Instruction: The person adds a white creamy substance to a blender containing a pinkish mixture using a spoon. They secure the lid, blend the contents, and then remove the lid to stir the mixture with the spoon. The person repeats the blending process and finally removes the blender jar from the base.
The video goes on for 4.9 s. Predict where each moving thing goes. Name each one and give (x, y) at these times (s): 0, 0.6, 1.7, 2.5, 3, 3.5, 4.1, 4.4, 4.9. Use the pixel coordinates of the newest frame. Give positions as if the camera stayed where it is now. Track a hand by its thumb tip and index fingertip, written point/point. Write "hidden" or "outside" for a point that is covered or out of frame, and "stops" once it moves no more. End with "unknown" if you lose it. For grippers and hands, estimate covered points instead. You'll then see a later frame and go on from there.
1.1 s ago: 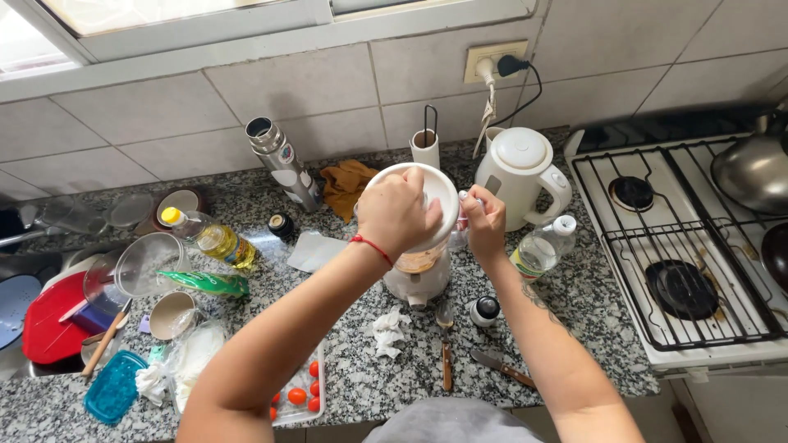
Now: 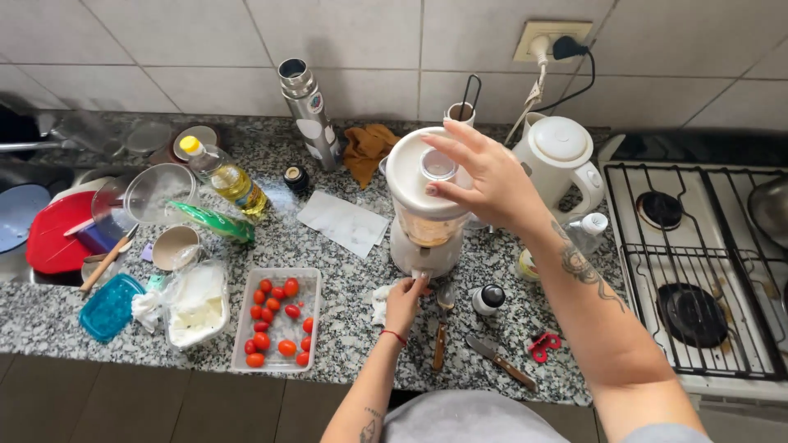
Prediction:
left hand: (428, 274)/(428, 287) (424, 315)/(403, 314) (438, 358)/(424, 356) (430, 358)/(417, 351) (431, 359)/(419, 352) (430, 359)/(419, 351) (430, 358)/(419, 350) (425, 326)/(412, 321) (428, 278)/(408, 283)
right hand: (424, 185)/(425, 133) (409, 186)/(402, 137) (454, 226)/(485, 173) (453, 206)/(468, 128) (457, 217)/(466, 133) (458, 219)/(467, 133) (458, 220)/(467, 134) (457, 220)/(467, 132) (472, 219)/(473, 122)

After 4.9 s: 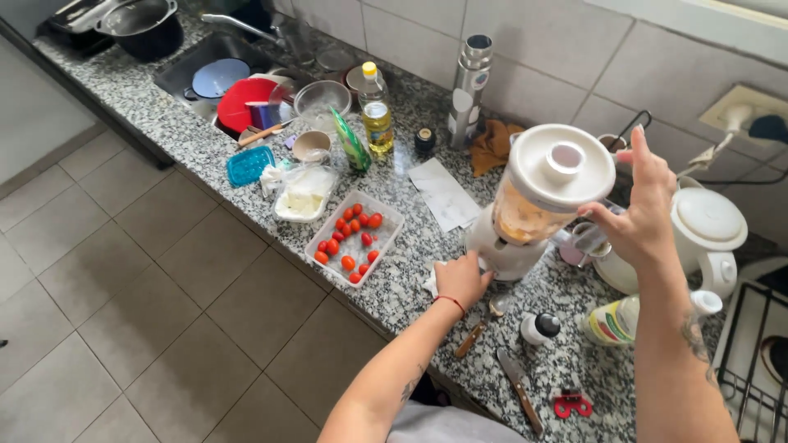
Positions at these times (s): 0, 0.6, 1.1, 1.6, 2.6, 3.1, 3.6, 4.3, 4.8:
left hand: (496, 270)/(474, 265) (490, 267)/(470, 273) (490, 266)/(471, 272) (489, 266)/(471, 272) (490, 265)/(471, 272) (489, 266)/(470, 272) (489, 266)/(470, 272) (484, 264)/(481, 280) (480, 334)/(475, 356)
right hand: (580, 210)/(629, 130) (526, 170)/(569, 124) (526, 170)/(556, 125) (526, 169)/(555, 125) (527, 168)/(553, 127) (527, 168)/(552, 128) (525, 169)/(554, 128) (522, 170)/(558, 127) (526, 167)/(558, 121)

